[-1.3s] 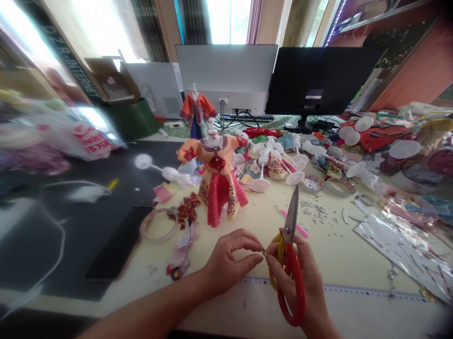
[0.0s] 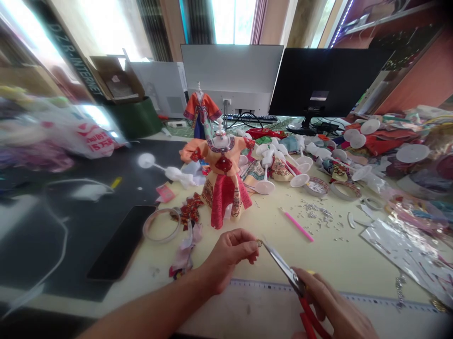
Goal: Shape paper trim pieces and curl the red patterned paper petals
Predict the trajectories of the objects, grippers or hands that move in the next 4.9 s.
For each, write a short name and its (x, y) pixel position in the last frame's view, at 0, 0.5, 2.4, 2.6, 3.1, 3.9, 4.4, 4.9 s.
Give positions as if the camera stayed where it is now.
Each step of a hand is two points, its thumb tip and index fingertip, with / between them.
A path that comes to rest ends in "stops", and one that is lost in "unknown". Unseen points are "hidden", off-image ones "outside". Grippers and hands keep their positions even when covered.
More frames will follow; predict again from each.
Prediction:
scissors with red and yellow handles: (300, 290) (297, 288) hidden (294, 289) (291, 287) (298, 291) (302, 296) (298, 290)
tiny red and gold trim piece: (259, 243) (257, 239) (254, 236) (254, 236) (253, 235) (255, 241) (258, 244) (245, 227)
left hand: (261, 245)/(256, 246) (257, 240)/(253, 244) (256, 237)/(251, 243) (256, 237)/(251, 243) (255, 237)/(250, 242) (258, 243)/(253, 246) (260, 247)/(254, 249) (245, 230)/(242, 232)
right hand: (292, 321)/(295, 273) (289, 309)/(293, 271) unknown

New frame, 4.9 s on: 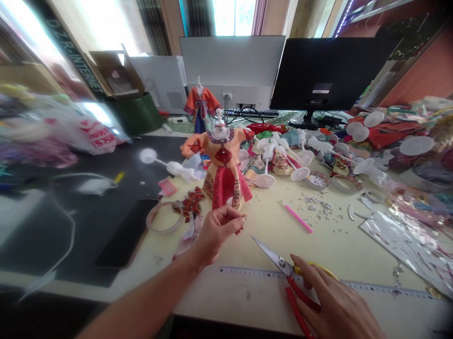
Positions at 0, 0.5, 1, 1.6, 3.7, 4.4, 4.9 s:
scissors with red and yellow handles: (296, 277) (243, 257) (243, 259) (243, 259) (70, 239) (83, 233) (81, 232)
tiny red and gold trim piece: (245, 218) (247, 221) (255, 235) (255, 232) (275, 217) (271, 216) (270, 215)
left hand: (245, 220)/(241, 222) (247, 223)/(243, 226) (258, 234)/(254, 237) (255, 231)/(252, 233) (67, 241)/(85, 240) (90, 228)/(107, 226) (270, 212)/(271, 211)
right hand: (300, 286)/(291, 258) (253, 263)/(245, 256) (261, 231)/(258, 238) (257, 232)/(257, 240) (276, 211)/(276, 222) (273, 213)/(273, 223) (273, 215)/(272, 223)

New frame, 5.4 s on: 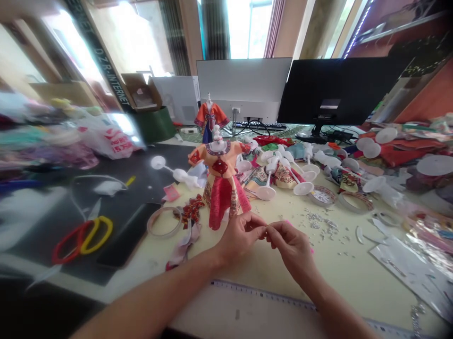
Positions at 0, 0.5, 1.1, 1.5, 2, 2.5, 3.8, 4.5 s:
left hand: (270, 229)/(267, 229) (264, 230)/(261, 231) (263, 231)/(263, 233) (265, 235)/(265, 234) (263, 233)/(266, 236) (264, 235)/(266, 237) (266, 234)/(269, 238) (263, 233)/(267, 230)
right hand: (267, 227)/(265, 236) (262, 230)/(260, 238) (265, 231)/(265, 243) (265, 230)/(268, 244) (263, 231)/(268, 246) (264, 231)/(268, 245) (265, 234)/(268, 246) (267, 231)/(269, 241)

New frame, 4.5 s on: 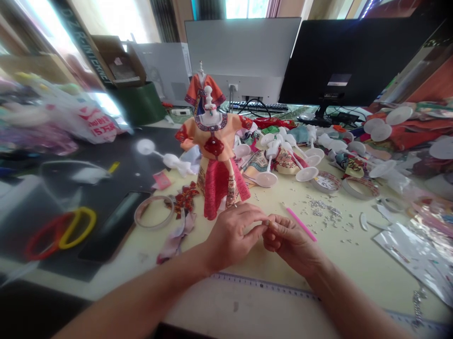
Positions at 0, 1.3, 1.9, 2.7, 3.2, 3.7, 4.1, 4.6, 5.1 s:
left hand: (265, 224)/(269, 220) (266, 225)/(267, 230) (266, 226)/(267, 231) (267, 226)/(271, 222) (262, 225)/(267, 227) (260, 224)/(262, 230) stops

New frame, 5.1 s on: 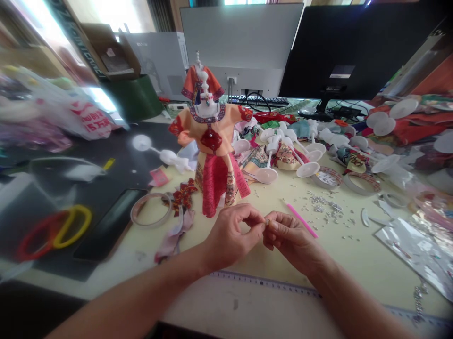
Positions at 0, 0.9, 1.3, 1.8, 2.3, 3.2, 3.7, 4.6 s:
left hand: (262, 224)/(263, 230) (261, 221)/(262, 226) (262, 220)/(264, 225) (260, 221)/(264, 226) (261, 218)/(265, 225) (265, 217)/(273, 211) (262, 214)/(262, 214) (265, 216)/(271, 216)
right hand: (268, 222)/(269, 231) (268, 221)/(267, 225) (265, 225)/(265, 224) (263, 226)/(264, 224) (267, 221)/(265, 223) (267, 214)/(263, 223) (264, 215)/(261, 224) (269, 212)/(268, 226)

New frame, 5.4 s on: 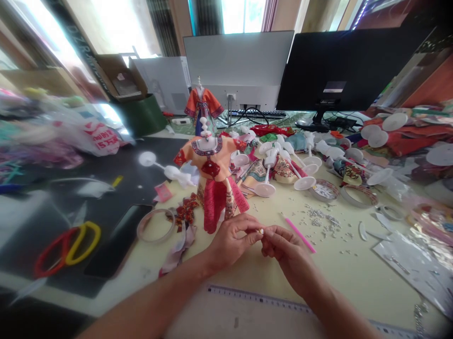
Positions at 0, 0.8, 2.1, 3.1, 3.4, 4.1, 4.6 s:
tiny red and gold trim piece: (262, 232) (263, 240) (264, 241) (266, 233) (263, 235) stops
left hand: (263, 234)/(268, 231) (263, 242)/(273, 237) (265, 244)/(273, 239) (265, 236)/(268, 235) (264, 237)/(260, 239) stops
right hand: (265, 231)/(264, 241) (263, 240)/(264, 250) (264, 241)/(264, 252) (265, 235)/(265, 243) (264, 236)/(264, 244) (263, 236)/(260, 243) (263, 237)/(259, 242)

